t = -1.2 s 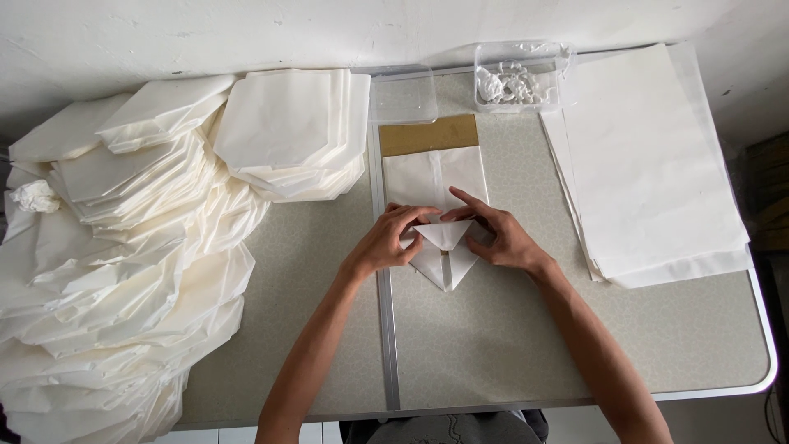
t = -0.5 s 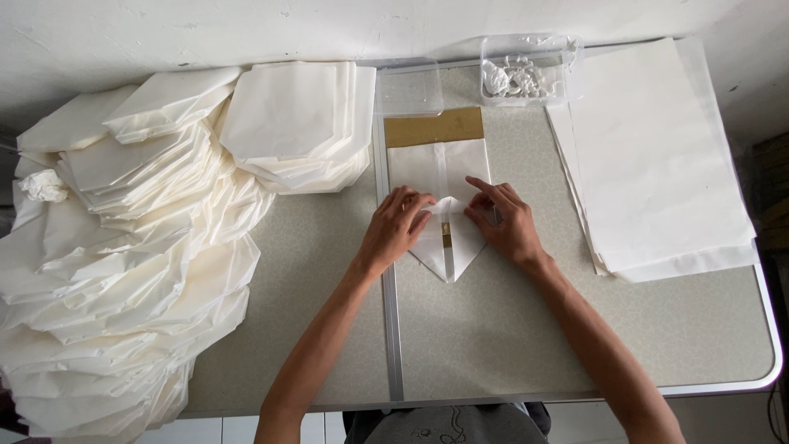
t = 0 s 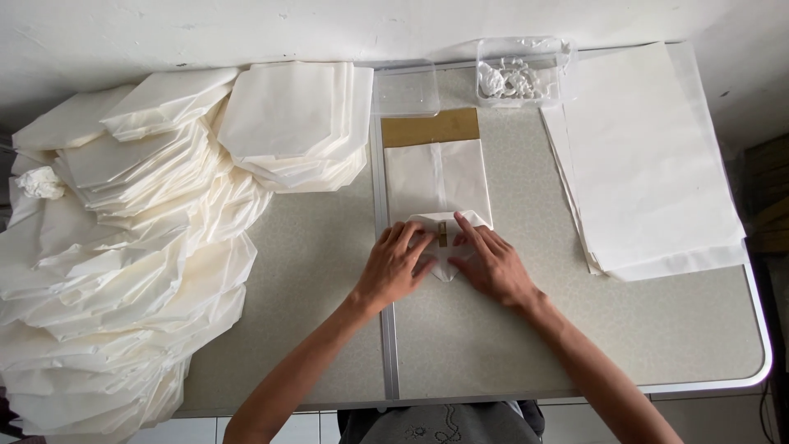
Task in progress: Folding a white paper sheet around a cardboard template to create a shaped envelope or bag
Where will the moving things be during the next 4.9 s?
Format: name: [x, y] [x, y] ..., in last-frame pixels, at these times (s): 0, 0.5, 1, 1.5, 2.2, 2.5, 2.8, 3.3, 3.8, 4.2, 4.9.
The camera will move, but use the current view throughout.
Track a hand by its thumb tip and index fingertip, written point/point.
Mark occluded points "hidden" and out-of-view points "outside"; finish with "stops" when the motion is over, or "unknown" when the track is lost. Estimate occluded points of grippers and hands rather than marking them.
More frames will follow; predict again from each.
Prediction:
left hand: [436, 260]/[433, 240] [442, 278]/[434, 234] [432, 258]/[436, 235] [399, 260]/[434, 235] [406, 256]/[434, 235] [407, 245]/[427, 236] [416, 248]/[423, 242] [453, 289]/[449, 267] [446, 268]/[442, 271] [443, 264]/[441, 250] [416, 245]/[422, 250]
right hand: [453, 256]/[456, 217] [451, 274]/[450, 218] [462, 251]/[457, 226] [482, 113]/[497, 74] [471, 208]/[465, 191] [463, 250]/[451, 237] [465, 254]/[453, 236] [468, 255]/[458, 244] [464, 257]/[455, 247] [469, 253]/[455, 244] [479, 276]/[461, 266]

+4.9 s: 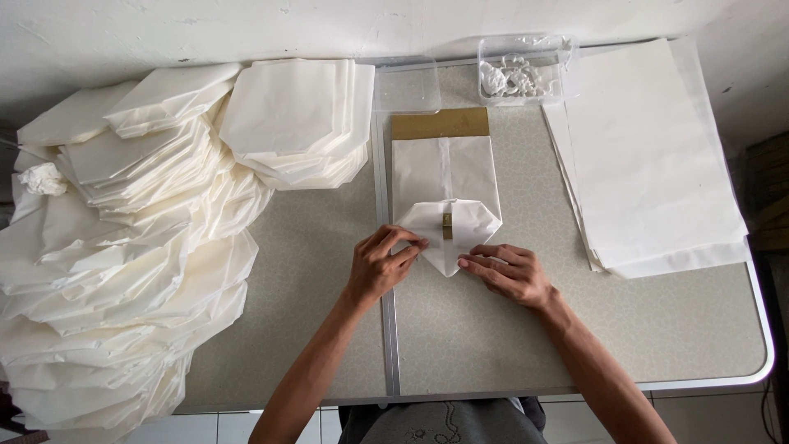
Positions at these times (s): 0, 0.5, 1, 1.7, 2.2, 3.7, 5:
left hand: [418, 242]/[423, 248] [419, 247]/[418, 248] [427, 261]/[423, 261] [420, 253]/[422, 249] [426, 260]/[422, 257] [428, 263]/[422, 255] [441, 266]/[431, 248]
right hand: [481, 273]/[462, 263] [472, 271]/[452, 266] [471, 263]/[467, 226] [470, 255]/[461, 233] [472, 253]/[461, 231] [469, 254]/[464, 221] [468, 259]/[467, 216]

